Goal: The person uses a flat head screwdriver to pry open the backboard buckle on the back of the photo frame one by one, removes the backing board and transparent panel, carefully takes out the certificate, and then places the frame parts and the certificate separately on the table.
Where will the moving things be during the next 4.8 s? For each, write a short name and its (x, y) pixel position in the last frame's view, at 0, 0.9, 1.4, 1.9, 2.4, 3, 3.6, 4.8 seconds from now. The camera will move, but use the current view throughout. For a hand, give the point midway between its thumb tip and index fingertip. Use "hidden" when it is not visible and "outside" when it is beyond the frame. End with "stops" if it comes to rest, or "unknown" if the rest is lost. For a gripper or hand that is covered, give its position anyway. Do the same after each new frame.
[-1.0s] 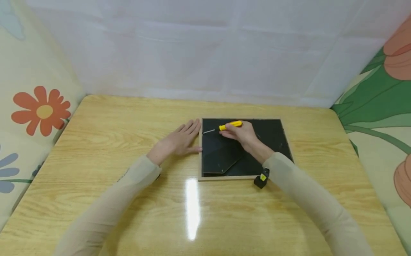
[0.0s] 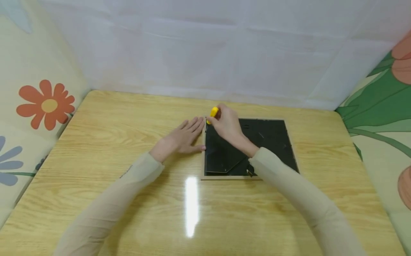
yellow-handled flathead screwdriver: (211, 118) (212, 118) (211, 119) (284, 143) (289, 147) (293, 167) (290, 150) (292, 179)
wooden photo frame: (249, 148) (248, 148) (248, 148) (249, 148) (250, 148) (253, 153) (253, 154) (249, 160)
black backing board with stand: (249, 146) (249, 146) (249, 146) (249, 146) (250, 146) (253, 151) (253, 152) (250, 159)
left hand: (193, 134) (192, 134) (192, 134) (186, 163) (198, 184) (185, 163) (201, 166) (199, 144)
right hand: (198, 115) (198, 117) (197, 117) (261, 133) (270, 146) (274, 165) (268, 141) (270, 167)

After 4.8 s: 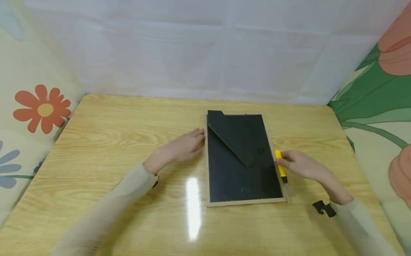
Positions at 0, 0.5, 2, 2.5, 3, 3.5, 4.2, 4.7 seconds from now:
yellow-handled flathead screwdriver: (283, 174) (226, 132) (227, 129) (216, 126) (212, 126) (219, 130) (241, 162) (304, 182)
right hand: (262, 162) (216, 128) (217, 125) (202, 125) (199, 124) (207, 128) (234, 166) (288, 191)

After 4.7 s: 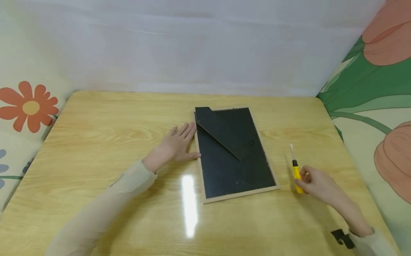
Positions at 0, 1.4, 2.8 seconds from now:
yellow-handled flathead screwdriver: (296, 171) (319, 203) (321, 202)
left hand: (186, 140) (186, 140) (177, 114)
right hand: (281, 181) (304, 207) (258, 180)

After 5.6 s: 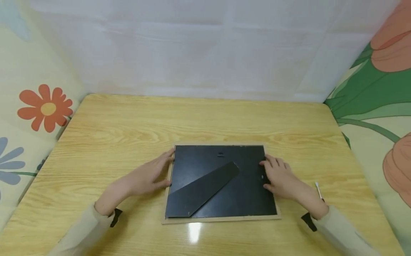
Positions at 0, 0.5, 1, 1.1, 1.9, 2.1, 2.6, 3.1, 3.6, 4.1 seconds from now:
black backing board with stand: (221, 181) (221, 181) (221, 181) (221, 181) (228, 178) (228, 178) (228, 179) (230, 178) (230, 180) (233, 174)
right hand: (247, 171) (221, 166) (218, 167) (217, 167) (223, 166) (224, 166) (254, 160) (257, 166) (261, 168) (265, 169)

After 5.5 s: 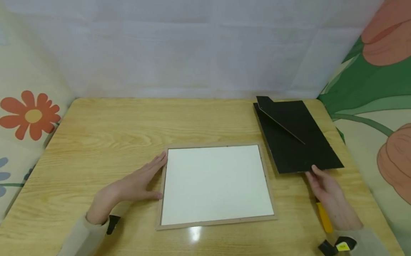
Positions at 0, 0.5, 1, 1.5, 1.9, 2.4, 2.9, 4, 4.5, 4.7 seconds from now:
black backing board with stand: (296, 134) (296, 132) (295, 132) (291, 132) (290, 134) stops
right hand: (298, 162) (298, 157) (304, 160) (303, 160) (303, 165) (303, 169) (293, 168) (159, 202) (153, 203) (152, 203)

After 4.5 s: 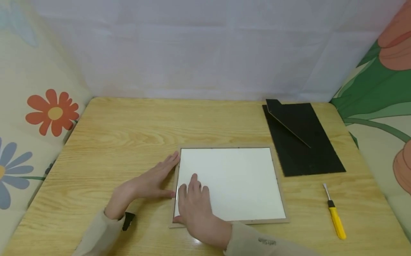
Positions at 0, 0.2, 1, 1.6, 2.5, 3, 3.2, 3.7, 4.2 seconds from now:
white paper certificate: (228, 183) (228, 183) (228, 183) (223, 179) (227, 182) (227, 182) (227, 182) (227, 182) (218, 180)
right hand: (167, 201) (165, 201) (172, 190) (176, 187) (160, 190) (166, 200) (165, 198) (172, 184) (161, 183)

